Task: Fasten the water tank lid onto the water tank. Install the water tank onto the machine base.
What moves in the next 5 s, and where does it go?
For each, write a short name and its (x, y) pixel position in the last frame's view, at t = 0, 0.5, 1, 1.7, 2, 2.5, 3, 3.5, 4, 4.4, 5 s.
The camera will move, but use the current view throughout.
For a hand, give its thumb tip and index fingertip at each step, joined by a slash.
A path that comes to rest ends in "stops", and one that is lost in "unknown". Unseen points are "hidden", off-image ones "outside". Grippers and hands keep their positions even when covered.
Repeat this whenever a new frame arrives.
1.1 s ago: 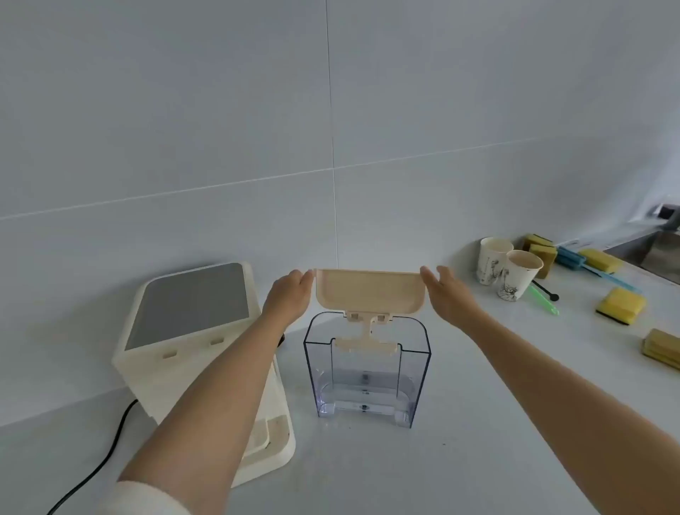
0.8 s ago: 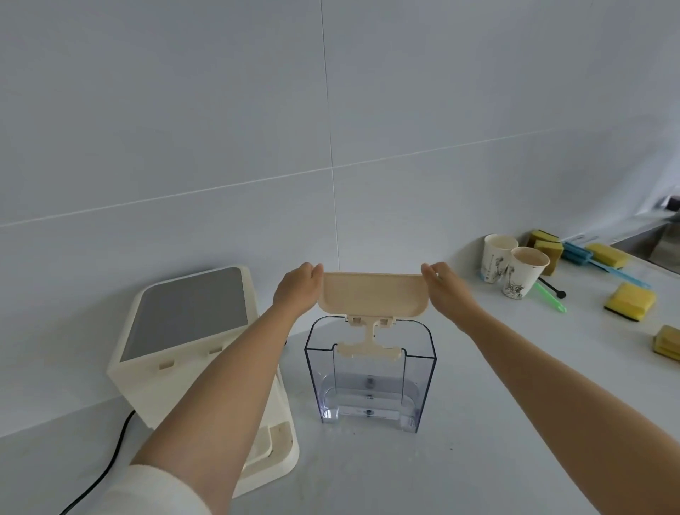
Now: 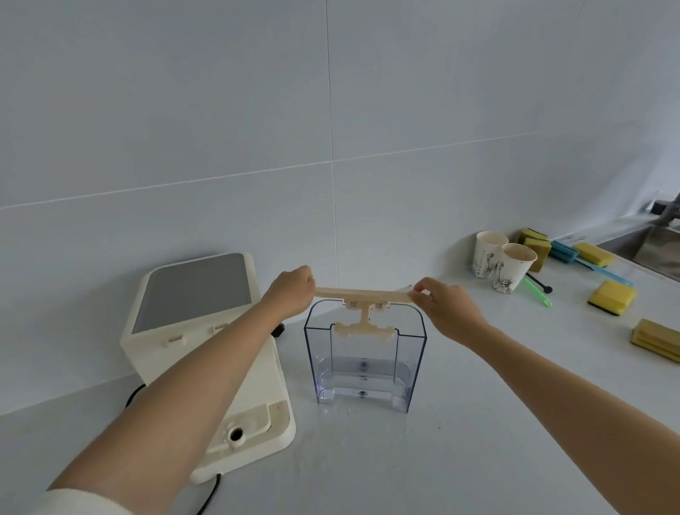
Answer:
beige water tank lid: (363, 295) (367, 316) (364, 318) (360, 322) (356, 331) (348, 341) (347, 333) (349, 336) (351, 340) (360, 335) (363, 341)
clear plastic water tank: (364, 360) (364, 360) (364, 360) (366, 373) (358, 383) (354, 401) (358, 399) (357, 400) (353, 391) (362, 387) (364, 389)
left hand: (304, 277)/(308, 288) (303, 317)/(309, 300) (323, 323)/(298, 305) (334, 317)/(304, 315) (325, 307)/(332, 305) (345, 309)/(328, 303) (388, 368)/(329, 323) (383, 370)/(331, 322) (350, 382)/(329, 357) (325, 373)/(310, 329) (333, 382)/(304, 325)
right hand: (411, 288)/(412, 295) (406, 324)/(408, 317) (401, 303)/(405, 274) (387, 321)/(398, 326) (369, 341)/(397, 342) (356, 318)/(380, 328) (324, 306)/(323, 291) (318, 311)/(317, 295) (356, 301)/(364, 304) (381, 309)/(396, 321) (399, 322)/(412, 310)

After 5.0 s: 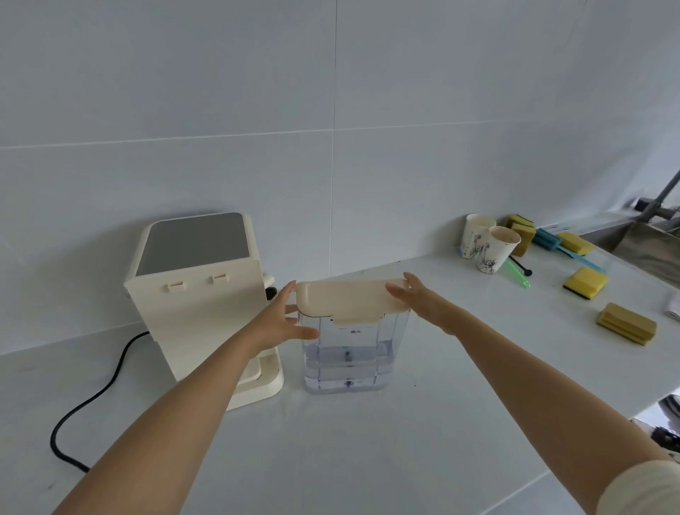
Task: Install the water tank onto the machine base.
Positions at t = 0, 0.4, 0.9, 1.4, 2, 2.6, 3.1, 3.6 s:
beige water tank lid: (352, 298) (354, 298) (349, 299) (287, 277) (199, 273) (198, 273) (201, 282) (202, 286)
clear plastic water tank: (350, 346) (349, 347) (345, 350) (287, 344) (205, 346) (203, 337) (206, 342) (208, 345)
left hand: (322, 332)/(298, 282) (330, 337)/(310, 297) (323, 341)/(305, 302) (258, 336)/(238, 296) (165, 337)/(150, 293) (167, 333)/(154, 292) (167, 339)/(160, 299) (169, 346)/(163, 307)
right hand: (386, 282)/(399, 275) (377, 336)/(379, 296) (371, 330)/(370, 295) (320, 313)/(315, 279) (230, 308)/(234, 270) (228, 307)/(231, 274) (228, 316)/(236, 279) (229, 321)/(241, 282)

